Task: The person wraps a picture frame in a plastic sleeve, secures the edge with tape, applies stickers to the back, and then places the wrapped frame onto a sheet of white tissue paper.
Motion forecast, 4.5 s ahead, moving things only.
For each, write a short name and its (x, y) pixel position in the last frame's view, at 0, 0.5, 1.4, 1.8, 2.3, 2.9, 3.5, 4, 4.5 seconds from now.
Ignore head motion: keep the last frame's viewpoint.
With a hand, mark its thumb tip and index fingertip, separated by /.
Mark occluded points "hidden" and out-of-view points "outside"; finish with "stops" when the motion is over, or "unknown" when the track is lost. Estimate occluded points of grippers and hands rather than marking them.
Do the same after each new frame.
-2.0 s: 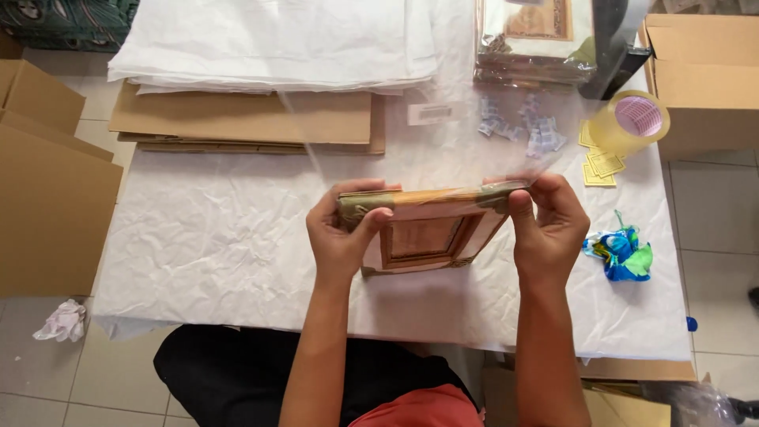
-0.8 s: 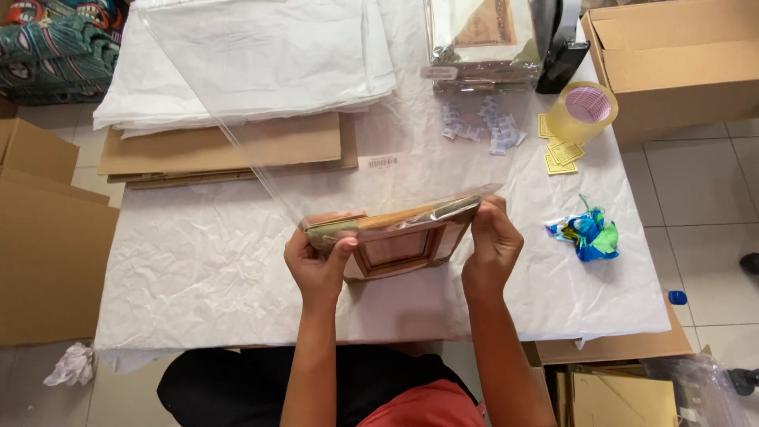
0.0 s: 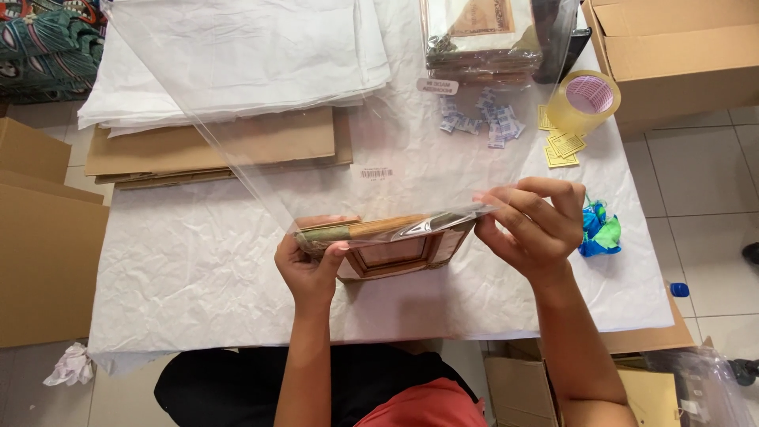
picture frame with green corners: (393, 250) (394, 246) (389, 252) (396, 252) (412, 263) (410, 253) (384, 247) (385, 244) (388, 234)
clear plastic sleeve: (356, 119) (345, 123) (328, 127) (314, 122) (323, 122) (326, 125) (367, 106) (388, 147) (392, 194)
left hand: (353, 242)/(338, 221) (348, 243)/(332, 226) (249, 203)/(228, 198) (504, 178)/(487, 210) (484, 145)/(466, 190) (496, 195)/(528, 182) (315, 237)/(307, 215) (327, 247)/(319, 230) (335, 265)/(330, 251)
right hand: (480, 197)/(479, 202) (495, 212)/(489, 194) (467, 213)/(465, 191) (464, 226)/(468, 210) (470, 222)/(470, 224) (468, 225)/(465, 206) (454, 218)/(460, 201) (446, 236)/(452, 224) (441, 253)/(447, 242)

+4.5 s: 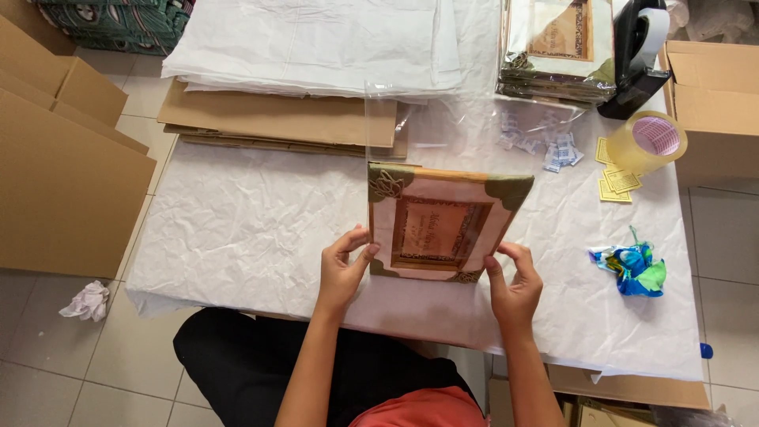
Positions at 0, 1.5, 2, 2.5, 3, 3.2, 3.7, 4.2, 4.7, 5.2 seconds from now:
picture frame with green corners: (436, 228) (464, 200) (464, 200) (461, 189) (452, 160) (451, 159) (440, 162) (455, 164) stops
clear plastic sleeve: (448, 190) (467, 192) (467, 191) (464, 182) (453, 155) (452, 156) (441, 158) (456, 162) stops
left hand: (380, 247)/(376, 233) (400, 219)/(400, 210) (402, 222)/(401, 212) (400, 225)/(393, 213) (402, 218)/(390, 212) (401, 220)/(389, 214) (397, 218)/(387, 212) (402, 211)/(399, 201) (412, 222)/(414, 198) (411, 226)/(411, 202)
right hand: (486, 255)/(492, 246) (492, 228)/(501, 224) (491, 228)/(500, 224) (487, 230)/(494, 223) (489, 227)/(495, 219) (488, 227)/(494, 221) (484, 223)/(489, 217) (474, 237)/(504, 203) (477, 230)/(486, 213) (475, 233)/(489, 211)

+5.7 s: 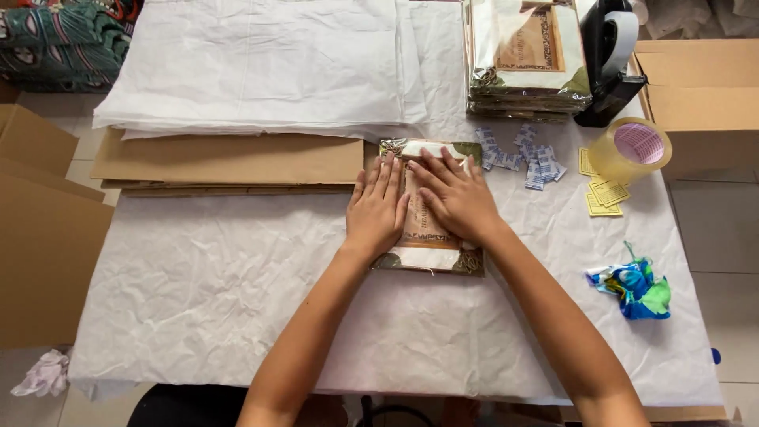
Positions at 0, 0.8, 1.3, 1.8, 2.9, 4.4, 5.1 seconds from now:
picture frame with green corners: (429, 206) (429, 202) (463, 178) (440, 188) stops
clear plastic sleeve: (429, 204) (429, 200) (463, 175) (441, 186) stops
left hand: (407, 194)/(398, 160) (437, 257)/(407, 209) (438, 264)/(422, 198) (388, 200)/(417, 191) (394, 211)/(387, 186) (410, 237)/(416, 233) (419, 244)/(428, 240)
right hand: (420, 188)/(413, 161) (465, 228)/(483, 232) (481, 231)/(518, 184) (389, 253)/(393, 228) (448, 238)/(443, 238) (443, 239)/(436, 231) (514, 203)/(518, 180)

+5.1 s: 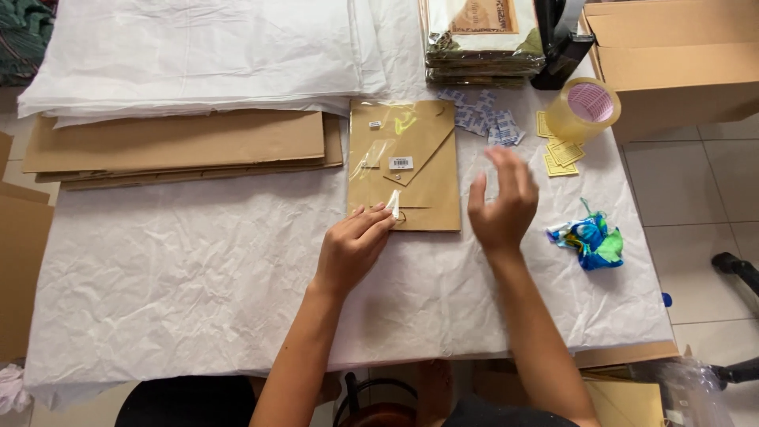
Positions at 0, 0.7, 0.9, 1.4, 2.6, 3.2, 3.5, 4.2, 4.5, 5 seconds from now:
small blue and white silica gel packet: hidden (480, 166) (442, 209) (423, 230) (444, 214) (445, 195) (445, 180) (441, 173) stops
left hand: (389, 226)/(398, 221) (391, 231)/(409, 231) (396, 233)/(410, 228) (402, 231)/(407, 227) (406, 232)/(411, 231) (407, 234)/(412, 233) (408, 236)/(412, 235) (409, 235)/(413, 235) (409, 232)/(412, 232) (407, 231)/(414, 229)
right hand: (481, 177)/(483, 154) (480, 169)/(489, 161) (445, 216)/(447, 213) (426, 241)/(421, 244) (441, 243)/(445, 206) (442, 251)/(446, 205) (428, 242)/(436, 246) (432, 238)/(439, 237) (429, 243)/(437, 241) (547, 185)/(568, 170)

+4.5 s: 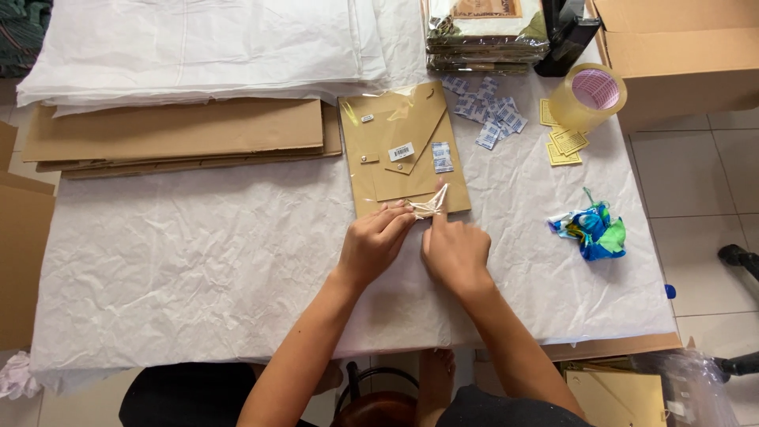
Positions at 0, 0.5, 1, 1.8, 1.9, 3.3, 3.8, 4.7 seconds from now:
small yellow label card: (565, 157) (565, 156) (564, 156) (428, 222) (422, 231) (408, 180) (390, 164) (378, 155)
right hand: (430, 230)/(439, 229) (552, 172)/(573, 157) (563, 167)/(568, 162) (449, 238)/(444, 241) (439, 244)/(435, 250) (427, 231)/(416, 204) (419, 226)/(406, 192) (397, 222)/(403, 220)

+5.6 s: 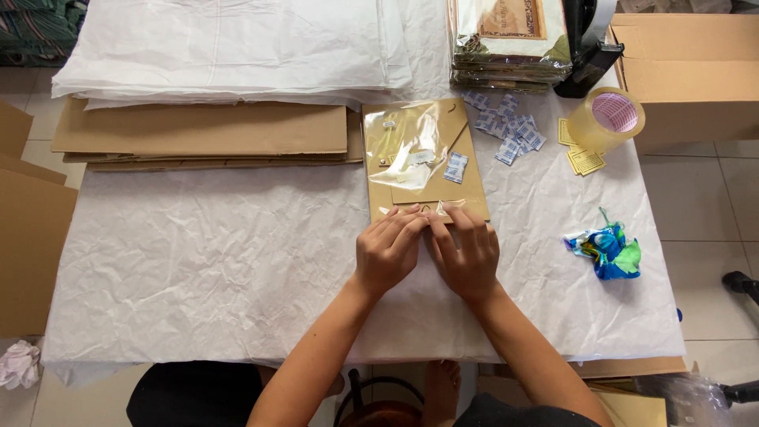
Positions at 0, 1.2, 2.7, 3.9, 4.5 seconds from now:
picture frame with green corners: (425, 164) (465, 192) (473, 192) (471, 164) (503, 178)
clear plastic sleeve: (425, 161) (465, 192) (473, 192) (471, 164) (503, 178)
left hand: (420, 222)/(428, 220) (455, 183)/(448, 161) (430, 179)/(424, 180) (442, 171)/(433, 166) (462, 189)/(464, 181)
right hand: (434, 223)/(431, 213) (484, 173)/(489, 156) (533, 170)/(539, 174) (535, 107)/(582, 68) (628, 52)/(637, 48)

